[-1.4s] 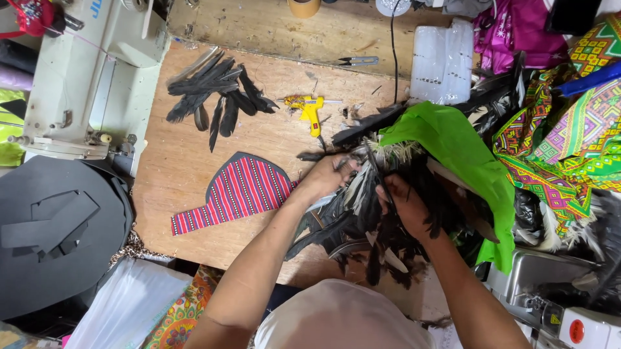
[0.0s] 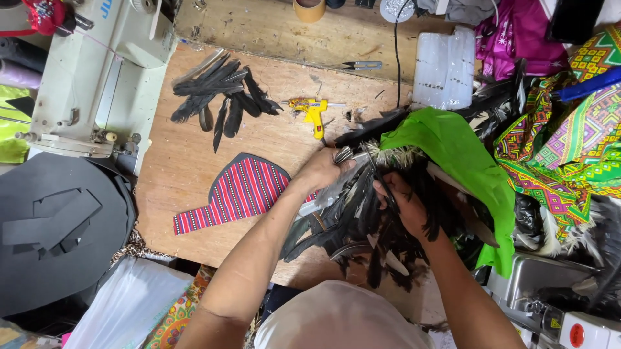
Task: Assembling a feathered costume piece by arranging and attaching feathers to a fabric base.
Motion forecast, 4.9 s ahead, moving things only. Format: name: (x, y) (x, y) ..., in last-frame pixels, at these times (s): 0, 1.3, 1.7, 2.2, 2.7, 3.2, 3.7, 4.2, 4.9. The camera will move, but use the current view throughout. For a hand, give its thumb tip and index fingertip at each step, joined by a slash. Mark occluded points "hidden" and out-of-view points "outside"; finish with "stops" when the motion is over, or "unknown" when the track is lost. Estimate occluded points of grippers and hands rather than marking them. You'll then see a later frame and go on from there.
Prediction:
black-handled scissors: (383, 185) (401, 216) (385, 198) (381, 195) (398, 215) (397, 206) (393, 200) (385, 189) (387, 189)
handful of cut black and white feathers: (330, 181) (339, 178) (334, 183) (331, 184) (361, 177) (333, 176) (333, 174) (333, 178) (339, 175)
left hand: (354, 164)/(351, 168) (365, 175)/(359, 174) (360, 167)/(355, 178) (354, 166)/(348, 178) (385, 174)/(365, 167) (360, 170)/(354, 162) (351, 161)/(346, 160) (357, 165)/(354, 168) (364, 165)/(358, 166)
right hand: (373, 180)/(379, 198) (391, 206)/(390, 214) (379, 194)/(384, 208) (373, 192)/(376, 197) (389, 213)/(387, 222) (390, 203)/(391, 214) (381, 190)/(386, 213) (369, 190)/(381, 207) (377, 187)/(384, 200)

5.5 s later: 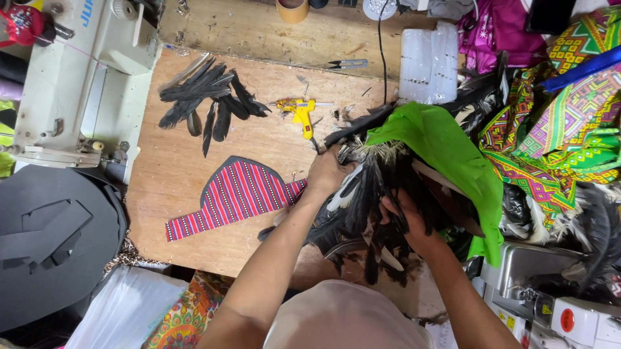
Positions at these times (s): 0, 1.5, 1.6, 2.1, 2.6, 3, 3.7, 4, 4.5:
black-handled scissors: (394, 205) (408, 225) (407, 229) (396, 209) (394, 199) (396, 196) (396, 199) stops
handful of cut black and white feathers: (332, 174) (351, 178) (353, 180) (328, 176) stops
left hand: (358, 163)/(346, 157) (385, 174)/(363, 166) (378, 176)/(363, 173) (347, 166)/(344, 163) (348, 164)/(342, 161) (355, 165)/(349, 162) (364, 161)/(353, 170) (356, 160)/(347, 168) (360, 164)/(349, 168)
right hand: (386, 197)/(384, 203) (396, 212)/(396, 223) (396, 216)/(397, 229) (381, 200)/(387, 215) (381, 189)/(379, 196) (381, 187)/(385, 195) (385, 189)/(386, 203) (385, 192)/(388, 200) (386, 197)/(390, 204)

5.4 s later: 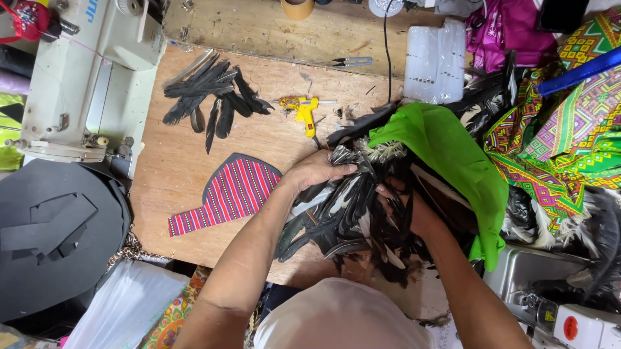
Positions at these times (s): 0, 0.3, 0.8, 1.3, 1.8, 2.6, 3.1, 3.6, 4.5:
black-handled scissors: (387, 188) (398, 203) (395, 206) (384, 194) (394, 206) (381, 195) hidden hidden hidden
large strung bundle of black feathers: (388, 180) (388, 180) (388, 180) (388, 180) (388, 180) (388, 180) (388, 180) (388, 180) (418, 168)
handful of cut black and white feathers: (324, 175) (316, 166) (327, 174) (327, 176) (332, 174) (320, 177) (346, 185) (212, 106) (202, 98)
left hand: (358, 169)/(340, 174) (333, 143)/(331, 154) (354, 164)/(345, 163) (355, 168)/(349, 170) (356, 167)/(349, 162) (347, 171)/(339, 169) (372, 188)/(359, 182) (244, 101)/(223, 105) (377, 163)/(372, 161)
right hand: (376, 189)/(383, 200) (386, 199)/(382, 197) (388, 204)/(385, 197) (382, 189)/(378, 196) (387, 199)/(377, 197) (382, 186)/(373, 191) (394, 216)/(387, 223) (405, 237)/(405, 224) (433, 153)/(447, 153)

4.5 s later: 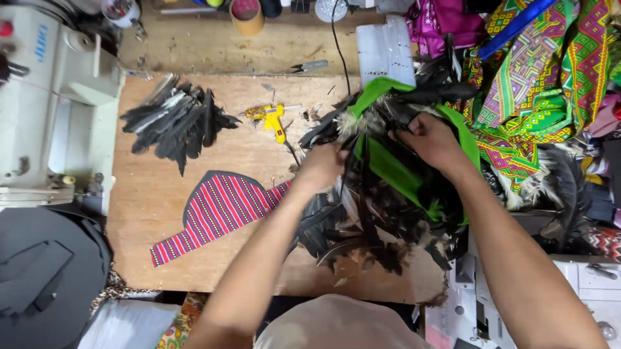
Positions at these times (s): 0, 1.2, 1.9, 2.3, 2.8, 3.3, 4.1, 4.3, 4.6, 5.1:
black-handled scissors: hidden (372, 221) (359, 207) (355, 206) (376, 222) (375, 213) (358, 208) (355, 206) stops
bright green fabric wrap: (424, 136) (412, 144) stops
large strung bundle of black feathers: (386, 153) (374, 184) (374, 187) (370, 189) (372, 188) (381, 187) stops
small bunch of cut black feathers: hidden hidden (297, 210) (295, 209) (292, 226) (299, 205) (295, 208) (293, 207) (293, 205) (290, 210)
left hand: (348, 156)/(344, 156) (318, 171)/(316, 171) (325, 186)/(323, 184) (322, 189)/(321, 186) (337, 201)/(326, 199) (321, 181)/(323, 196) (310, 177)/(306, 189) (316, 180)/(312, 192) (317, 178)/(306, 190) (311, 186)/(298, 197)
right hand: (396, 137)/(410, 135) (362, 219)/(367, 228) (350, 204)/(354, 210) (345, 205)/(350, 206) (361, 219)/(360, 220) (369, 215)/(371, 221) (349, 206)/(353, 211) (347, 207)/(353, 214) (345, 200)/(351, 206) (349, 208)/(351, 207)

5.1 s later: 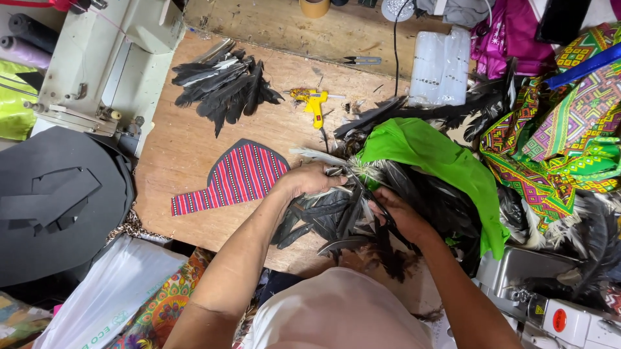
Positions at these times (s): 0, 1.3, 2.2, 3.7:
black-handled scissors: (375, 200) (387, 218) (374, 200) (390, 224)
large strung bundle of black feathers: (408, 190) (392, 196) (394, 194) (402, 195)
small bunch of cut black feathers: (314, 191) (315, 184) (313, 189) (320, 204)
left hand: (340, 173)/(325, 180) (332, 174)/(328, 175) (333, 168)/(328, 172) (351, 187)/(346, 188)
right hand: (370, 204)/(372, 204) (381, 215)/(381, 220) (364, 194)/(368, 202) (383, 221)/(383, 225)

